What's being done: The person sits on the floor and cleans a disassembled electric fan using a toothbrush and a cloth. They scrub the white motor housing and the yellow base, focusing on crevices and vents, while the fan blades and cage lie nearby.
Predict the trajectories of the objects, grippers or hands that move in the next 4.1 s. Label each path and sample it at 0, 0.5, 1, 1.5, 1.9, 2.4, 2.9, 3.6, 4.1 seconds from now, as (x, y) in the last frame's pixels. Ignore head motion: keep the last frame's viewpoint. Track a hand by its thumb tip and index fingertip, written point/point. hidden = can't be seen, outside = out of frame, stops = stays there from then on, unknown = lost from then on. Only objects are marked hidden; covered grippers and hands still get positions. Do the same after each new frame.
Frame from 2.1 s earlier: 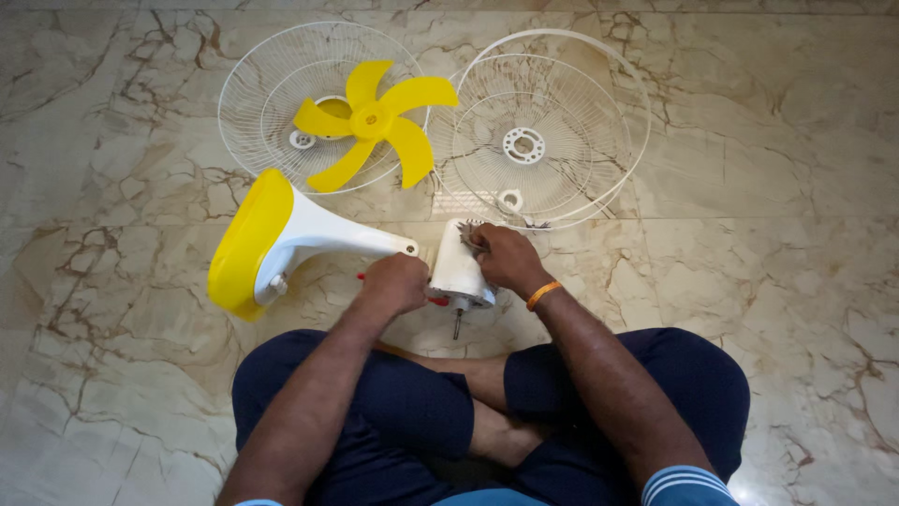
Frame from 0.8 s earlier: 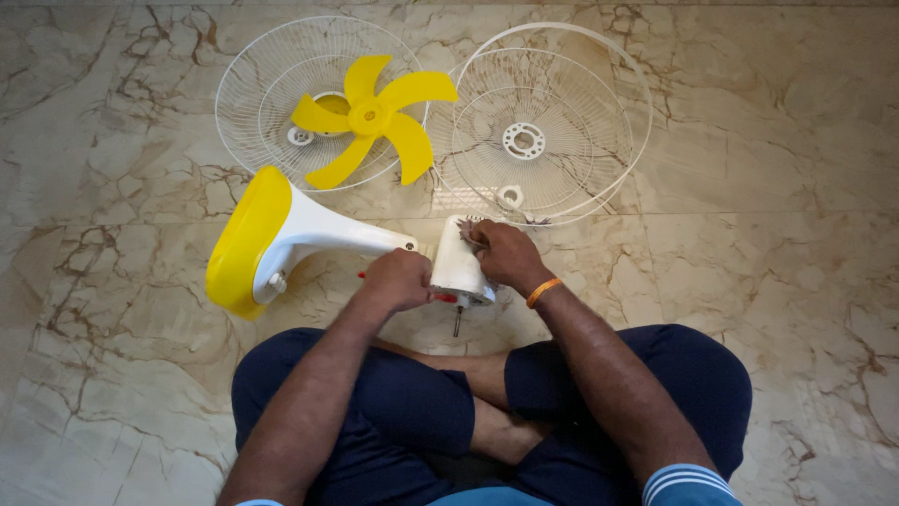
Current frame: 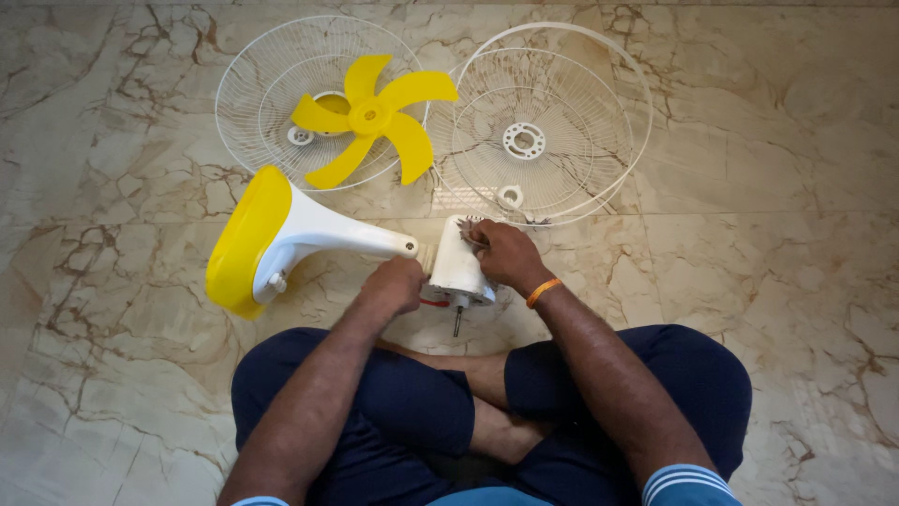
left hand: (408, 296)/(416, 290) (412, 297)/(403, 279) (403, 288)/(401, 275) (407, 292)/(396, 274) (399, 285)/(397, 274) (405, 293)/(401, 279) (409, 291)/(407, 281) (415, 284)/(416, 281) (419, 292)/(417, 284)

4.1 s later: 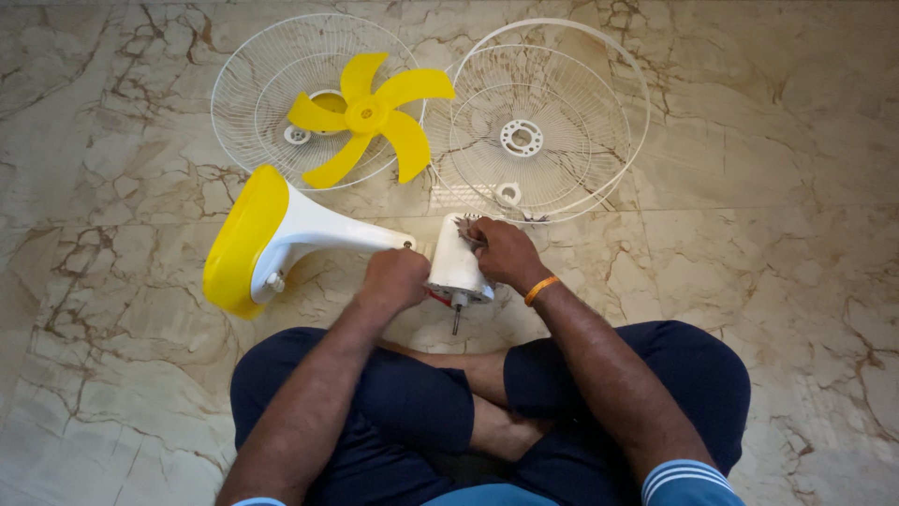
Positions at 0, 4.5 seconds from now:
red toothbrush: (424, 292) (416, 238)
gray-brown checked cloth: (468, 231) (466, 264)
left hand: (418, 289)/(416, 282) (410, 245)/(395, 242)

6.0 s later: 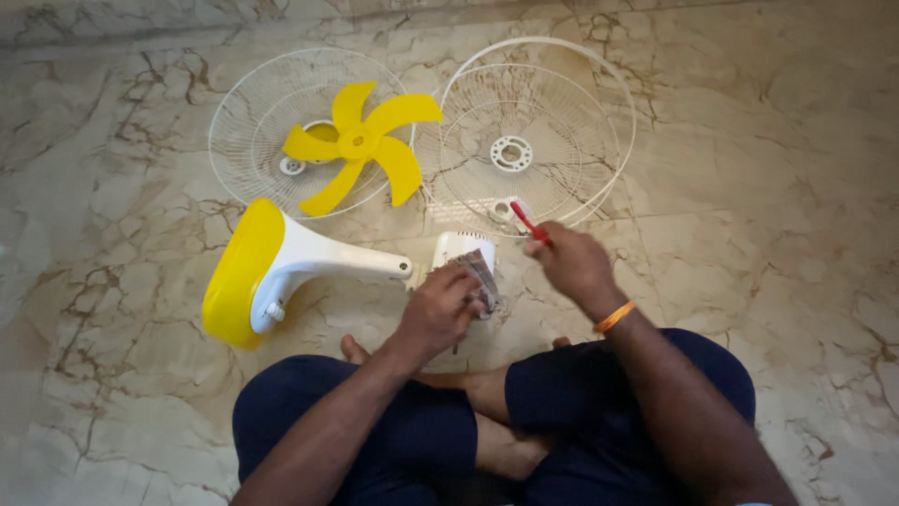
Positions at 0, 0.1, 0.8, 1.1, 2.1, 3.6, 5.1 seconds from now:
red toothbrush: (535, 231) (545, 224) (564, 235) (565, 230) (558, 234) (550, 236) (551, 240)
gray-brown checked cloth: (473, 278) (473, 274) (468, 247) (481, 274) (471, 248) stops
left hand: (477, 307)/(477, 282) (480, 320)/(482, 282) (496, 305)/(481, 254) (507, 339)/(499, 299) (489, 297)/(474, 248) (504, 320)/(490, 273) (465, 277)/(460, 253)
right hand: (528, 247)/(535, 239) (537, 244)/(549, 231) (566, 249)/(574, 239) (564, 246)/(573, 234) (557, 249)/(565, 240) (550, 252)/(559, 244) (551, 254)/(559, 246)

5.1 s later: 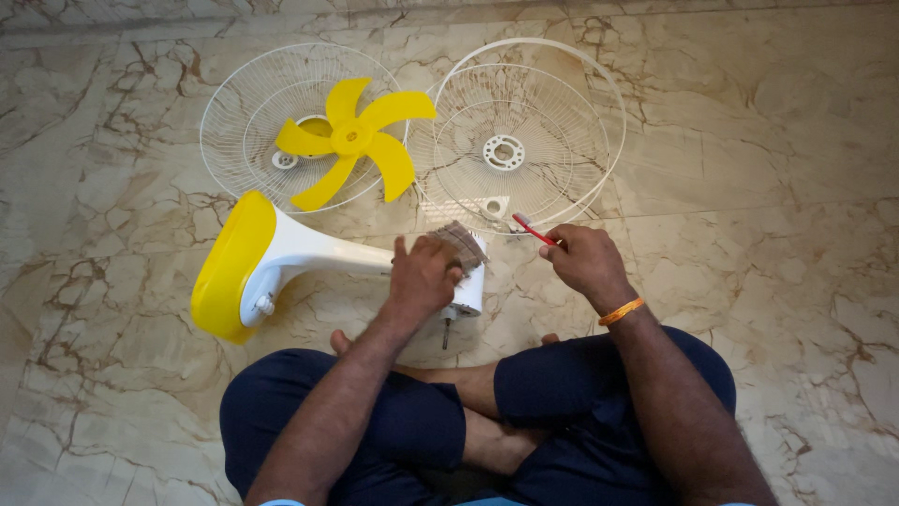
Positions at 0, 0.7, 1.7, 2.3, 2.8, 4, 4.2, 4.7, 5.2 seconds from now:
red toothbrush: (541, 236) (541, 236) (541, 237) (538, 237) (538, 239) (539, 243) (539, 243) (538, 243) (515, 255)
gray-brown checked cloth: (458, 246) (460, 271) (458, 258) (447, 233) (450, 247) (470, 267) (460, 271) (459, 257) (475, 255)
left hand: (455, 273)/(450, 249) (447, 285)/(458, 271) (456, 283)/(453, 260) (472, 291)/(447, 236) (476, 294)/(456, 254) (477, 320)/(483, 281) (482, 343)/(491, 309) (487, 323)/(492, 275) (483, 299)/(461, 222)
right hand: (541, 250)/(549, 242) (542, 251)/(550, 245) (542, 251)/(549, 242) (541, 253)/(548, 245) (539, 254)/(546, 247) (540, 256)/(547, 248) (540, 256)/(547, 248) (541, 256)/(548, 250) (517, 266)/(522, 259)

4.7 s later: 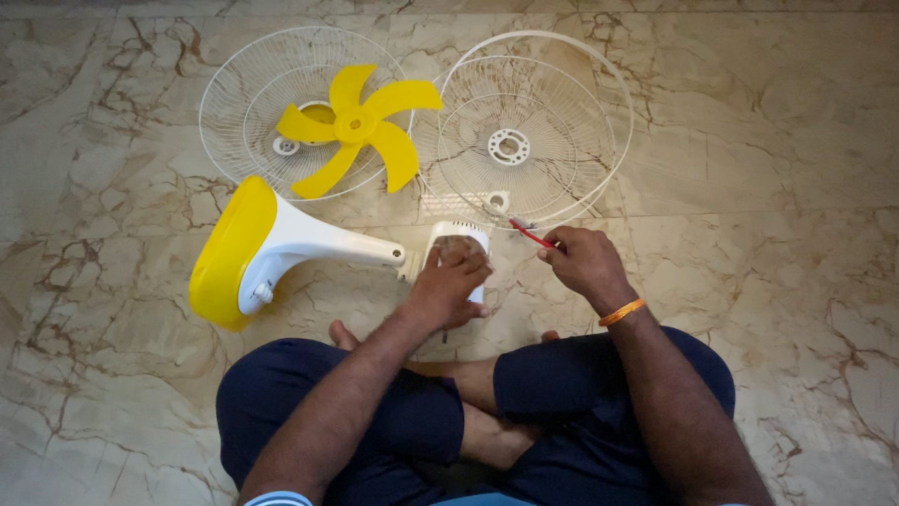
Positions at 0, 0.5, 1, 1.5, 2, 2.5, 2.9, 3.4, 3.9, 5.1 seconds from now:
white and yellow fan body: (339, 243) (339, 243) (339, 243) (339, 243) (334, 247) (332, 245) (326, 244) (332, 244) (327, 247) (349, 205)
red toothbrush: (538, 239) (514, 251) (477, 252) (464, 234) (461, 238) (484, 233) (487, 236) (487, 235) (493, 229) (583, 166)
gray-brown checked cloth: (458, 252) (475, 249) (471, 239) (459, 250) (459, 258) (480, 255) (487, 268) (490, 268) hidden (551, 205)
left hand: (484, 318)/(490, 270) (481, 294)/(461, 216) (466, 288)/(441, 219) (455, 269)/(422, 204) (457, 299)/(430, 232) (458, 301)/(433, 234) (427, 312)/(423, 240) (415, 264)/(416, 256) (414, 273)/(421, 257) (368, 204)/(334, 183)
right hand: (541, 253)/(548, 246) (516, 262)/(521, 255) (486, 255)/(486, 254) (458, 245)/(465, 231) (462, 254)/(466, 237) (480, 247)/(485, 244) (490, 257)/(490, 251) (493, 259)/(489, 250) (494, 245)/(496, 240) (566, 188)/(568, 175)

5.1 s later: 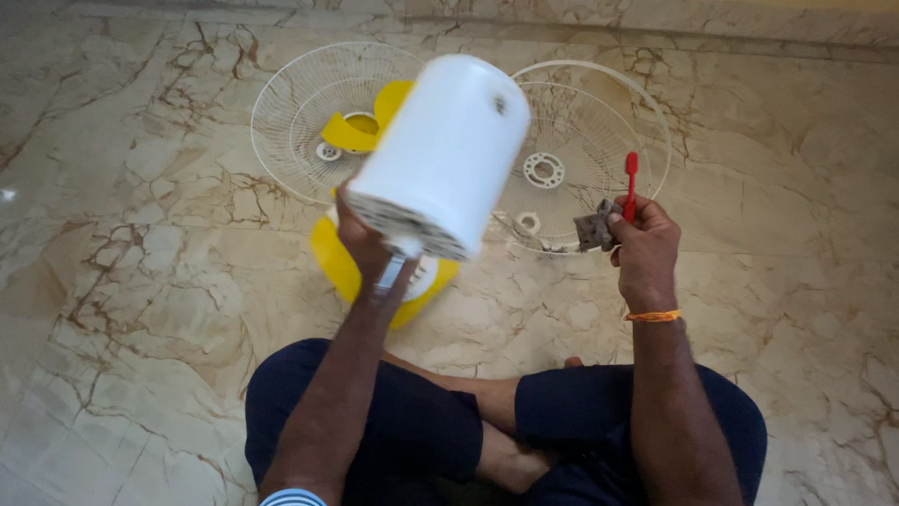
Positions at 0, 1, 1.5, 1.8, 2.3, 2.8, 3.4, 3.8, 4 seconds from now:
white and yellow fan body: (400, 211) (385, 248) (359, 240) (349, 245) (354, 244) stops
red toothbrush: (631, 194) (503, 248) (452, 302) (482, 263) (477, 282) (481, 261) (460, 280) (472, 269) (458, 284)
gray-brown checked cloth: (596, 229) (499, 273) (476, 266) (467, 283) (470, 286) (467, 283) (475, 277) (482, 272) (473, 280)
left hand: (418, 212)/(388, 189) (393, 238)/(369, 223) (377, 231)/(354, 214) (354, 229)/(326, 208) (360, 232)/(334, 211) (360, 232)/(340, 211) (364, 231)/(349, 214) stops
right hand: (611, 214)/(614, 201) (504, 270)/(505, 258) (468, 304)/(460, 288) (483, 279)/(477, 259) (493, 284)/(474, 268) (491, 275)/(483, 259) (469, 292)/(470, 284) (480, 283)/(477, 272) (469, 294)/(467, 278)

